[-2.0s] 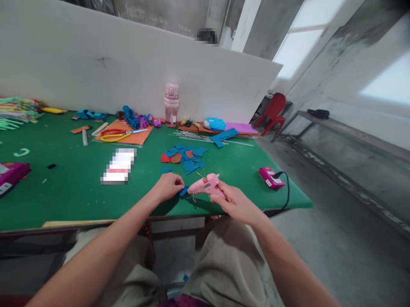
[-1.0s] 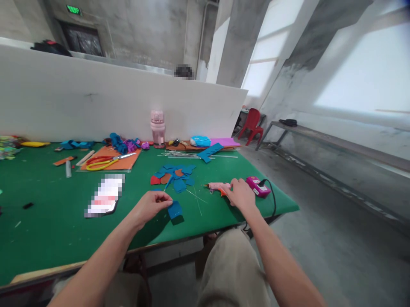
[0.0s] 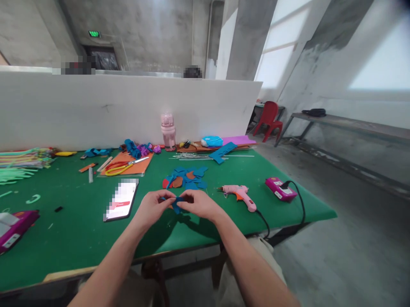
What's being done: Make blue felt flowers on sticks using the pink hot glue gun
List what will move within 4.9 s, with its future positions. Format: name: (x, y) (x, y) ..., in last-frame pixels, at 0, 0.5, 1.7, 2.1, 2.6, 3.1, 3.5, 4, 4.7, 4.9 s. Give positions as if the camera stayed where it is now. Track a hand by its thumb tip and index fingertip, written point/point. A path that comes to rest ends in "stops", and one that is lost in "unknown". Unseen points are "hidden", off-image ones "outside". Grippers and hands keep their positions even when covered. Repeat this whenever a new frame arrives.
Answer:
blue felt bud on stick: (176, 203) (190, 186) (189, 186) (188, 186) (188, 187) (187, 187) (185, 185) (186, 183) (180, 191) (180, 191)
blue felt petal: (179, 205) (195, 187) (194, 186) (193, 186) (192, 186) (192, 186) (189, 184) (190, 183) (182, 190) (182, 190)
left hand: (177, 198)/(177, 201) (180, 196)/(184, 197) (193, 202)/(193, 208) (195, 204)/(194, 209) (194, 204)/(194, 209) (193, 204)/(193, 209) (191, 203)/(191, 208) (186, 199)/(187, 199) (177, 196)/(180, 200) (178, 196)/(181, 199)
right hand: (180, 202)/(179, 202) (197, 184)/(200, 190) (194, 186)/(199, 193) (194, 186)/(197, 192) (193, 186)/(196, 193) (192, 186)/(196, 193) (187, 191)/(188, 189) (186, 193)/(185, 186) (178, 201)/(180, 193) (178, 201)/(181, 193)

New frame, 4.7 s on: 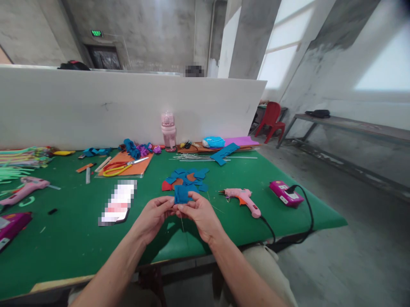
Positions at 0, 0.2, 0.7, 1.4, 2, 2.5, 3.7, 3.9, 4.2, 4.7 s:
blue felt bud on stick: (180, 195) (180, 195) (180, 195) (178, 193) (176, 194) (174, 194) (172, 193) stops
blue felt petal: (182, 194) (182, 194) (181, 194) (178, 193) (176, 193) (173, 193) (172, 192) stops
left hand: (177, 201)/(180, 205) (177, 201)/(181, 204) (179, 202)/(180, 204) (178, 200)/(177, 201) (178, 201)/(176, 202) (176, 203)/(175, 201) (176, 202)/(174, 202) (175, 201)/(174, 204) (174, 202)/(170, 206) (175, 203)/(169, 207)
right hand: (177, 206)/(180, 197) (177, 207)/(181, 197) (177, 207)/(181, 196) (176, 207)/(180, 199) (176, 208)/(180, 201) (178, 207)/(180, 200) (175, 209)/(176, 210) (174, 210)/(174, 210) (173, 212)/(174, 213) (173, 213)/(172, 214)

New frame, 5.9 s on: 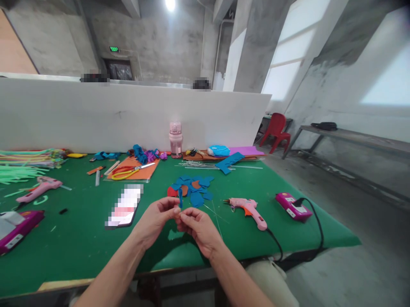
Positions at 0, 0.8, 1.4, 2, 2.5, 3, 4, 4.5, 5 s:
left hand: (181, 209)/(180, 203) (178, 208)/(180, 205) (181, 211)/(177, 213) (181, 207)/(183, 203) (183, 209)/(182, 213) (182, 213)/(183, 206) (183, 206)/(182, 210) (183, 207)/(182, 214) (184, 210)/(185, 211)

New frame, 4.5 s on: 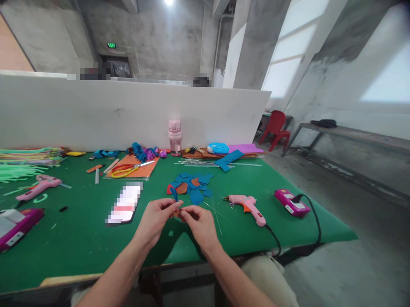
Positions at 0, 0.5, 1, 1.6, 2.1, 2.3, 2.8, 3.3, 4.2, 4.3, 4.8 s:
blue felt bud on stick: (175, 195) (178, 196) (176, 192) (188, 204) (183, 195) (186, 197) (189, 198) (190, 198) (191, 199) (191, 199) (189, 208)
blue felt petal: (175, 195) (178, 196) (176, 192) (188, 204) (183, 195) (186, 197) (189, 198) (190, 198) (191, 199) (191, 199) (189, 208)
left hand: (182, 204)/(182, 211) (183, 207)/(185, 208) (181, 204)/(183, 211) (185, 211)/(189, 209) (190, 209)/(191, 212) (192, 211)/(194, 214) (188, 212)/(191, 217) (188, 214)/(191, 215) (188, 215)/(193, 216) (188, 215)/(193, 216) (186, 212)/(191, 211)
right hand: (182, 212)/(178, 212) (185, 209)/(181, 209) (187, 206)/(184, 202) (188, 210)/(185, 202) (196, 201)/(189, 196) (193, 202)/(186, 200) (187, 210)/(185, 205) (188, 208)/(186, 207) (189, 208)/(186, 208) (189, 207)/(186, 208) (189, 212)/(185, 207)

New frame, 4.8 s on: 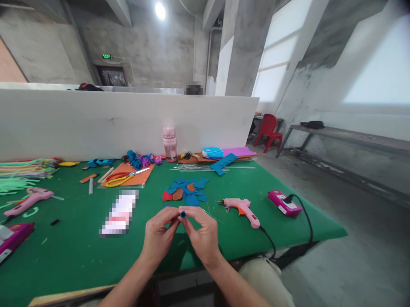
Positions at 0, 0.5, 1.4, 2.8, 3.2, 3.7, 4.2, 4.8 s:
blue felt bud on stick: (183, 214) (183, 213) (178, 201) (180, 217) (171, 203) (167, 199) (179, 203) (169, 178)
blue felt petal: (183, 214) (183, 213) (178, 201) (180, 217) (171, 203) (167, 199) (179, 203) (169, 178)
left hand: (180, 218)/(186, 217) (181, 219)/(185, 221) (184, 216)/(187, 220) (181, 220)/(186, 221) (181, 215)/(183, 217) (177, 210)/(180, 208) (185, 211)/(184, 212) (176, 194)/(174, 195)
right hand: (183, 218)/(179, 214) (183, 217)/(179, 213) (184, 213)/(183, 204) (184, 218)/(177, 215) (186, 212)/(186, 202) (180, 220)/(176, 222) (181, 218)/(180, 221) (217, 188)/(211, 191)

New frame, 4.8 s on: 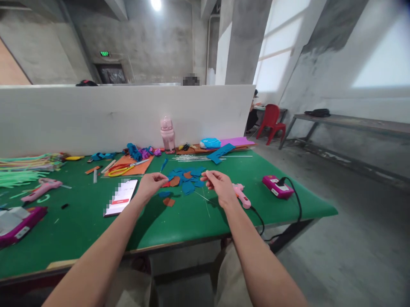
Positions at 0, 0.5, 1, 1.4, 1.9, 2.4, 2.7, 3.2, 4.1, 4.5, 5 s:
blue felt bud on stick: (164, 165) hidden hidden hidden (202, 203) (193, 195) (188, 189) (180, 179) hidden hidden hidden
blue felt petal: (164, 165) hidden hidden hidden (202, 203) (193, 195) (188, 189) (180, 179) hidden hidden hidden
blue felt petal: (188, 188) (188, 188) (189, 190) (188, 189) (201, 194) (192, 205) (190, 204) (194, 189) (193, 187) (191, 190) (191, 190)
left hand: (171, 179)/(169, 181) (186, 188)/(186, 191) (184, 187)/(185, 191) (179, 184)/(177, 188) (194, 197)/(198, 199) (190, 195)/(190, 198) (185, 193)/(185, 196) (174, 178)/(173, 183) (178, 182)/(178, 182) (177, 180)/(179, 182) (184, 183)/(183, 185)
right hand: (207, 171)/(203, 175) (210, 177)/(206, 180) (212, 177)/(208, 181) (210, 178)/(206, 181) (196, 188)/(198, 188) (189, 202)/(188, 190) (191, 206)/(194, 207) (201, 187)/(203, 192) (203, 180)/(205, 184) (204, 173)/(206, 169) (211, 169)/(208, 170)

